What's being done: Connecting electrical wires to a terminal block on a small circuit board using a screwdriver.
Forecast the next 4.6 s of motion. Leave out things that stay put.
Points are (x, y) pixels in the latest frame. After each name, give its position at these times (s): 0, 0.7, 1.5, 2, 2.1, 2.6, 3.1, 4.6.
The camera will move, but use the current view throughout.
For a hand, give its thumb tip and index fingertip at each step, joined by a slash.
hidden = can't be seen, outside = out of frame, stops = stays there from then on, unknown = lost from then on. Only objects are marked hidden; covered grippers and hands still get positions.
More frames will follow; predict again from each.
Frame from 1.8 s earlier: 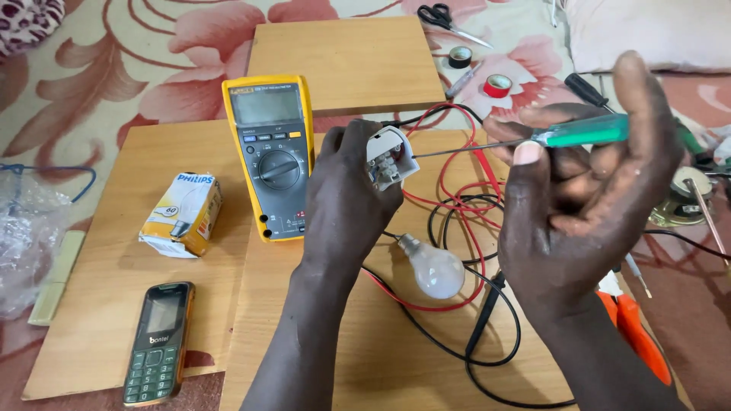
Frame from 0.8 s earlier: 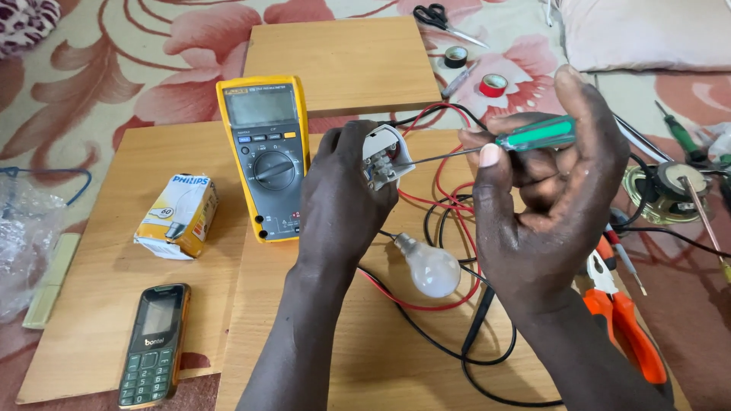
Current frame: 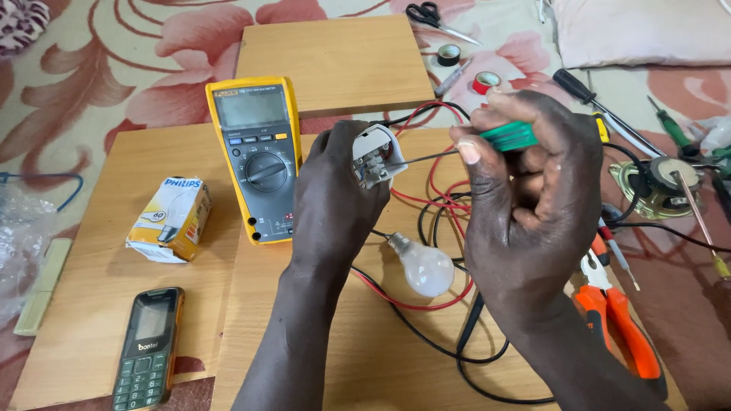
green-handled screwdriver: (471, 144) (478, 147) (478, 146) (456, 147) (456, 146) (465, 150) (484, 147) (453, 143)
right hand: (471, 135)/(503, 107) (490, 148)/(559, 89) (494, 151)/(554, 86) (471, 159)/(506, 90) (471, 153)/(506, 86) (479, 154)/(519, 94) (501, 151)/(562, 92) (463, 141)/(490, 110)

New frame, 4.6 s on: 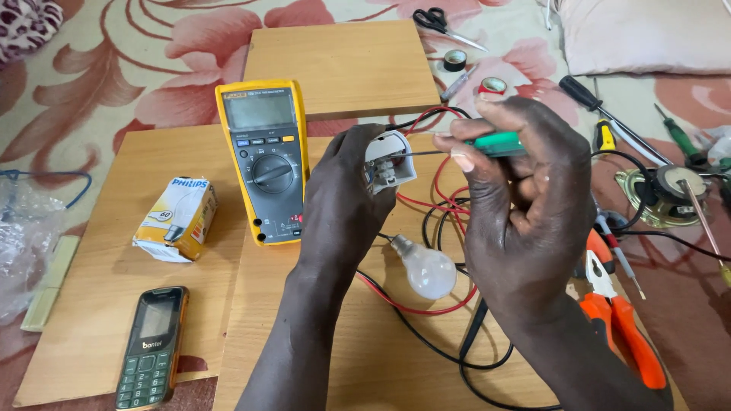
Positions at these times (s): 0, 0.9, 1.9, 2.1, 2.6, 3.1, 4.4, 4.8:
green-handled screwdriver: (459, 147) (491, 147) (465, 147) (473, 151) (483, 145) (471, 141) (463, 145) (496, 139)
right hand: (469, 146)/(497, 115) (519, 146)/(572, 96) (487, 151)/(526, 103) (499, 148)/(542, 88) (513, 142)/(565, 79) (513, 144)/(550, 74) (474, 139)/(494, 102) (521, 132)/(581, 65)

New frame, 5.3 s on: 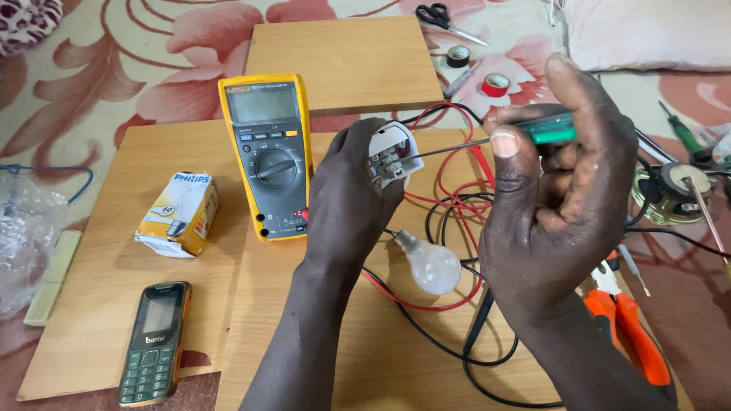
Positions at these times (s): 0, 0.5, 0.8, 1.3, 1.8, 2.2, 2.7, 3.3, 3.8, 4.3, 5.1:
green-handled screwdriver: (496, 138) (474, 142) (473, 143) (485, 139) (506, 144) (502, 146) (509, 142) (480, 151) (480, 153) (479, 154) (510, 157)
right hand: (518, 133)/(565, 77) (509, 157)/(543, 73) (491, 143)/(510, 98) (492, 126)/(505, 106) (520, 119)/(561, 102) (525, 120)/(562, 106) (527, 118)/(565, 102) (498, 153)/(536, 72) (506, 159)/(527, 83) (478, 149)/(486, 111) (527, 148)/(573, 90)

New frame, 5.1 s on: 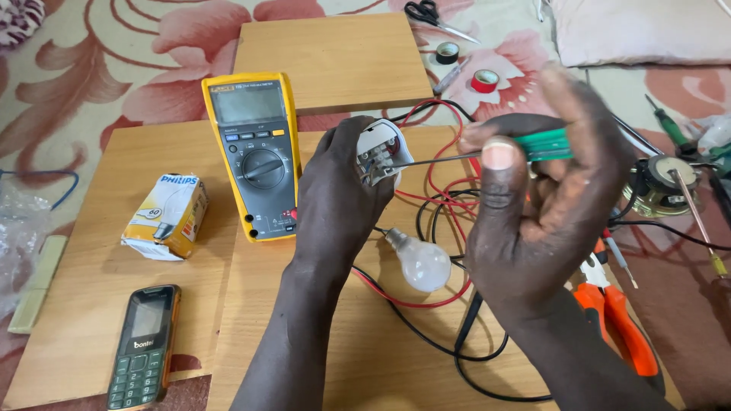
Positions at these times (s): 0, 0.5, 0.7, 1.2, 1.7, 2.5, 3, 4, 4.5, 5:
white plastic housing with terminal block: (382, 152) (382, 153) (383, 153) (381, 154) (377, 152) (382, 159) (387, 161) (396, 162) stops
green-handled screwdriver: (487, 152) (549, 128) (552, 128) (521, 140) (486, 170) (496, 194) stops
left hand: (385, 183)/(374, 130) (382, 181)/(375, 134) (383, 183)/(375, 135) (376, 184)/(377, 132) (374, 182)/(367, 122) (377, 190)/(377, 132) (394, 186)/(382, 132) (391, 194)/(386, 131) (398, 191)/(388, 132) (396, 190)/(392, 138)
right hand: (511, 143)/(555, 84) (580, 99)/(617, 59) (574, 95)/(609, 62) (549, 115)/(557, 111) (484, 170)/(494, 167) (505, 157)/(514, 166) (445, 186)/(448, 163) (416, 195)/(418, 145) (419, 178)/(420, 145) (416, 175)/(419, 149)

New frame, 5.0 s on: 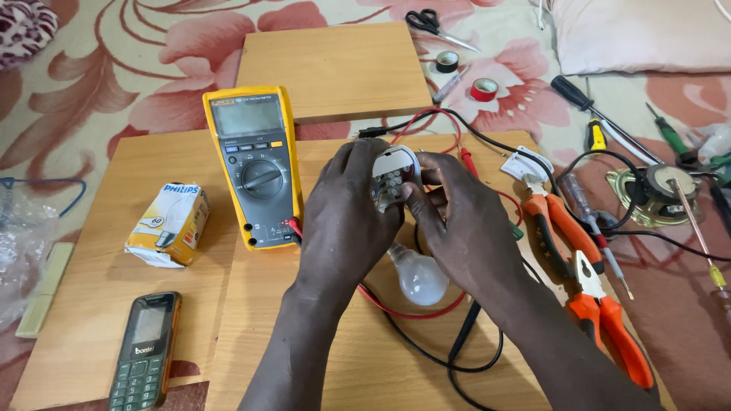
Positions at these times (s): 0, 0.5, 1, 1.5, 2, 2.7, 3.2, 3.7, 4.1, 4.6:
right hand: (408, 187)/(412, 160) (401, 184)/(395, 163) (394, 187)/(392, 164) (394, 183)/(390, 164) (395, 185)/(395, 165) (396, 180)/(391, 178) (399, 180)/(393, 158) (400, 180)/(394, 157) (401, 181)/(393, 155) (399, 179)/(393, 162)

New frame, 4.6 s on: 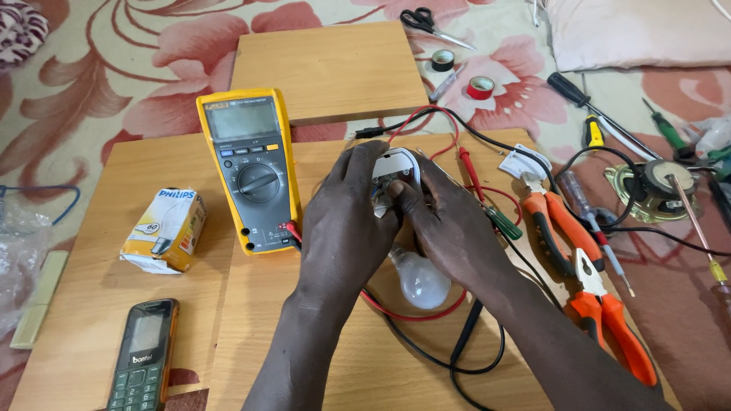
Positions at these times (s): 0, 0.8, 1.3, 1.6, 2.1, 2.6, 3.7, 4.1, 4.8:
left hand: (386, 204)/(383, 147) (387, 204)/(383, 149) (384, 209)/(384, 148) (388, 205)/(384, 148) (386, 205)/(384, 148) (385, 206)/(384, 143) (379, 201)/(391, 151) (382, 205)/(398, 154) (390, 212)/(395, 148)
right hand: (397, 180)/(390, 162) (398, 182)/(390, 157) (399, 182)/(393, 156) (397, 182)/(391, 158) (397, 182)/(389, 160) (397, 182)/(392, 162) (388, 187)/(394, 183) (401, 190)/(402, 185) (394, 191)/(397, 164)

